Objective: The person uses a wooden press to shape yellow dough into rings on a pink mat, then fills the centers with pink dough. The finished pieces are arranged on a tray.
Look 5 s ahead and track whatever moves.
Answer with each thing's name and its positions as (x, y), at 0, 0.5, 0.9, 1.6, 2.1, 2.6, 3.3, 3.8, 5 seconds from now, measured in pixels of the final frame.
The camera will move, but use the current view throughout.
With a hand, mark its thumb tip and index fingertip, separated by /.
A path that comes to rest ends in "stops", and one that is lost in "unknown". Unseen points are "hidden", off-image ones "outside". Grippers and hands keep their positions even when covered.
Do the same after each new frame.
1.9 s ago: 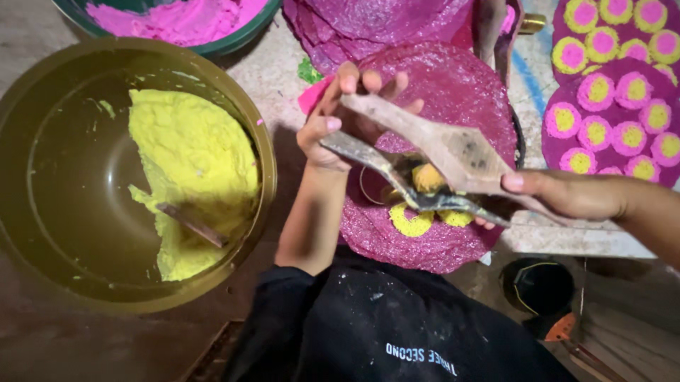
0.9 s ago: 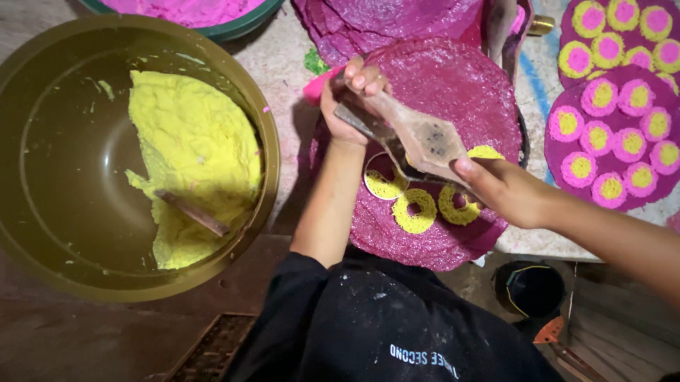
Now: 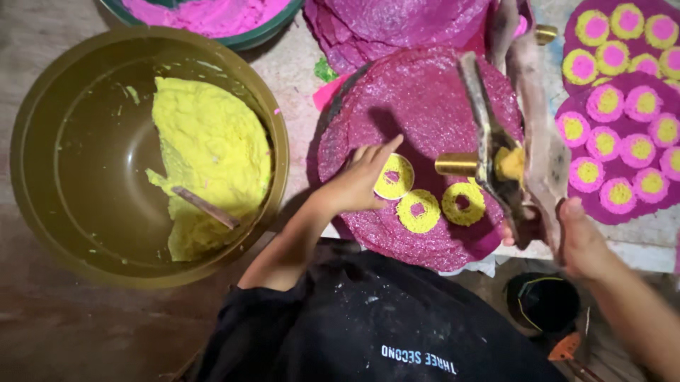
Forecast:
wooden dough press with brass nozzle and yellow dough: (512, 161) (521, 164) (426, 151) (394, 110) (385, 119) (513, 111) (566, 170) (459, 149) (463, 153)
thin white ring mold: (391, 176) (383, 129) (378, 133) (371, 141) (371, 141) (387, 141) (435, 165) (432, 171) (432, 171)
left hand: (387, 206)/(395, 137) (388, 155)/(376, 81) (324, 70)/(382, 48) (311, 70)/(323, 68) (296, 66)/(314, 67) (404, 161)/(379, 112) (454, 169)/(439, 121) (365, 77)/(394, 96) (383, 93)/(403, 110)
right hand: (580, 203)/(519, 198) (577, 212)/(505, 191) (472, 150)/(448, 182) (425, 114)/(437, 143) (412, 126)/(425, 158) (561, 142)/(509, 158) (611, 216)/(534, 211) (495, 156)/(500, 196) (496, 160)/(502, 183)

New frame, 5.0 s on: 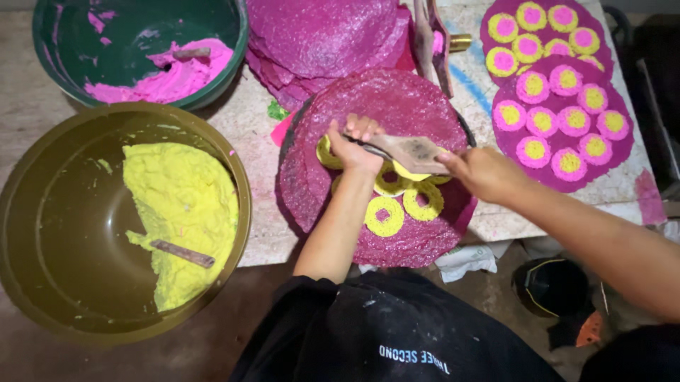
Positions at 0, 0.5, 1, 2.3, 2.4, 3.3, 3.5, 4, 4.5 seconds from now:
wooden dough press with brass nozzle and yellow dough: (412, 155) (476, 145) (513, 174) outside outside outside outside outside (79, 299)
thin white ring mold: (390, 177) (394, 174) (393, 178) (381, 133) stops
flat wooden spatula for yellow dough: (182, 253) (182, 253) (182, 253) (182, 253) (182, 253) (129, 241) (157, 250) (193, 292) (167, 224)
left hand: (331, 115)/(350, 126) (402, 188)/(407, 177) (399, 202)/(391, 149) outside/(243, 373) outside/(212, 381) (8, 343)/outside (10, 338)/outside (16, 326)/outside (99, 304)/(45, 277)
right hand: (442, 155)/(455, 175) (517, 169)/(485, 190) (543, 212)/(496, 221) outside/(308, 359) outside/(293, 361) (132, 239)/(163, 229) (163, 246)/(166, 238) (217, 282)/(191, 287) (186, 216)/(181, 207)

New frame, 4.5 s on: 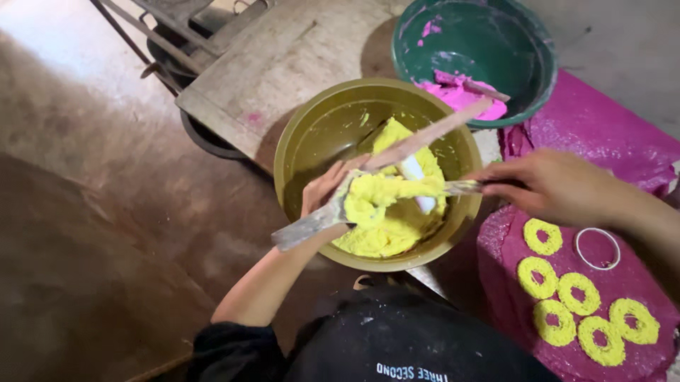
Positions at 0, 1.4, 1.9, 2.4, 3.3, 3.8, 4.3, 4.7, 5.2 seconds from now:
wooden dough press with brass nozzle and yellow dough: (363, 189) (336, 135) (341, 138) (354, 161) (375, 186) (348, 150) (324, 128) (330, 120) (298, 105)
flat wooden spatula for yellow dough: (446, 188) (393, 201) (411, 187) (427, 175) (455, 205) (378, 184) (371, 178) (375, 170) (373, 170)
left hand: (368, 202)/(363, 161) (344, 154)/(339, 126) (346, 147)/(315, 108) (365, 168)/(360, 142) (373, 210)/(381, 172) (354, 160)/(337, 133) (330, 140)/(319, 111) (335, 138)/(321, 112) (299, 128)/(277, 89)
right hand: (490, 196)/(475, 186) (422, 220)/(409, 190) (439, 202)/(424, 184) (468, 189)/(458, 179) (416, 213)/(412, 200) (394, 203)/(378, 189) (384, 195)/(374, 163) (389, 188)/(380, 161) (395, 186)/(378, 168)

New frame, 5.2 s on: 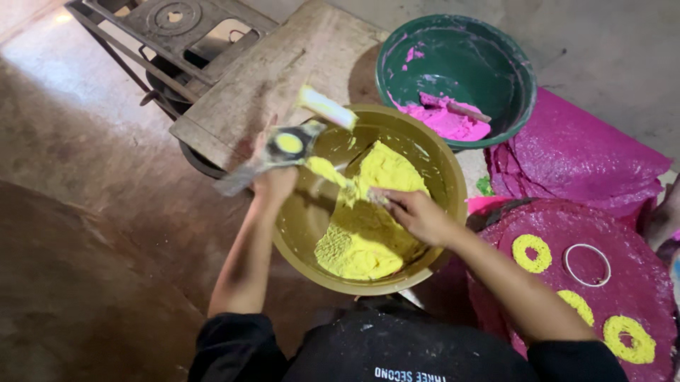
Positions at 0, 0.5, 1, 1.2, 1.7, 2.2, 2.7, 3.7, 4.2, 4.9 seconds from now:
wooden dough press with brass nozzle and yellow dough: (292, 133) (420, 210) (524, 329) (572, 330) outside outside outside outside outside (605, 318)
thin white ring mold: (586, 265) (586, 265) (586, 265) (586, 265) (586, 265) (586, 265) (586, 265) (455, 151) (543, 250) (542, 273)
flat wooden spatula for yellow dough: (367, 192) (375, 201) (383, 209) stops
round tray covered with pink mat: (576, 294) (576, 294) (576, 294) (576, 294) (568, 284) (567, 291) (561, 281) (604, 278) stops
left hand: (294, 154)/(272, 118) (403, 253)/(424, 238) (519, 315)/(512, 321) (571, 362)/(587, 350) (542, 199)/(534, 181) (470, 270)/(458, 246) (473, 306)/(475, 279) (474, 178)/(473, 173) (520, 266)/(525, 263) (556, 220)/(588, 229)
right hand: (388, 207)/(371, 190) (519, 182)/(458, 136) (588, 375)/(628, 354) (611, 368)/(669, 322) outside outside outside outside outside outside/(595, 376)

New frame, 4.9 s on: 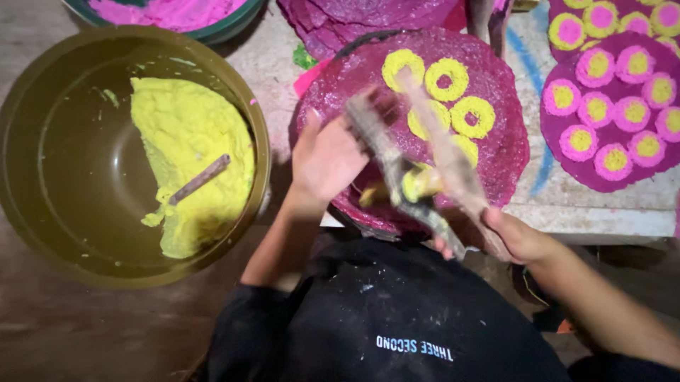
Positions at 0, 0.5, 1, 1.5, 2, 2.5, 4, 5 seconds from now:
wooden dough press with brass nozzle and yellow dough: (423, 178) (410, 153) (401, 150) (375, 150) (492, 145) (549, 155) (397, 111) (490, 92)
thin white ring mold: (365, 162) (372, 175) (372, 175) (372, 175) (375, 173) (386, 128) (376, 140) (379, 134)
left hand: (325, 114)/(373, 92) (308, 107)/(320, 90) (307, 112)/(323, 98) (277, 98)/(298, 97) (377, 186)/(363, 125) (383, 158)/(375, 88) (305, 58)/(325, 73) (388, 160)/(365, 97)
right hand: (491, 219)/(445, 220) (459, 154)/(451, 192) (434, 158)/(454, 194) (411, 167)/(418, 190) (552, 175)/(504, 205) (610, 205)/(522, 192) (428, 117)/(445, 136) (540, 121)/(504, 154)

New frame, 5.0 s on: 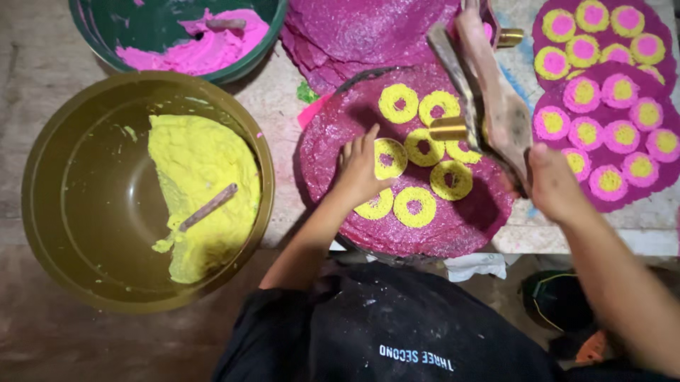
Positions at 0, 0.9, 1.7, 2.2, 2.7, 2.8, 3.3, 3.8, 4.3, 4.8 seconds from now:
wooden dough press with brass nozzle and yellow dough: (491, 119) (451, 199) (273, 377) (12, 307) (49, 324) (52, 318) (35, 305) (147, 269) (136, 264) (72, 256)
thin white ring mold: (387, 158) (363, 137) stops
flat wooden spatula for yellow dough: (208, 208) (208, 208) (208, 208) (208, 208) (210, 234) (218, 251) (265, 260) (240, 216) (233, 227) (150, 243)
left hand: (396, 183)/(374, 124) (412, 226)/(421, 174) (233, 363)/(239, 345) (85, 313)/(68, 297) (79, 304)/(27, 303) (80, 301)/(31, 298) (65, 291)/(19, 290) (182, 277)/(153, 246) (149, 276)/(121, 239) (116, 257)/(71, 241)
right hand: (538, 146)/(507, 177) (498, 259)/(484, 231) outside/(365, 358) (187, 230)/(153, 203) (227, 236)/(212, 229) (248, 248)/(215, 247) (279, 267)/(256, 260) (193, 276)/(171, 268) (162, 288)/(149, 272) (155, 270)/(166, 279)

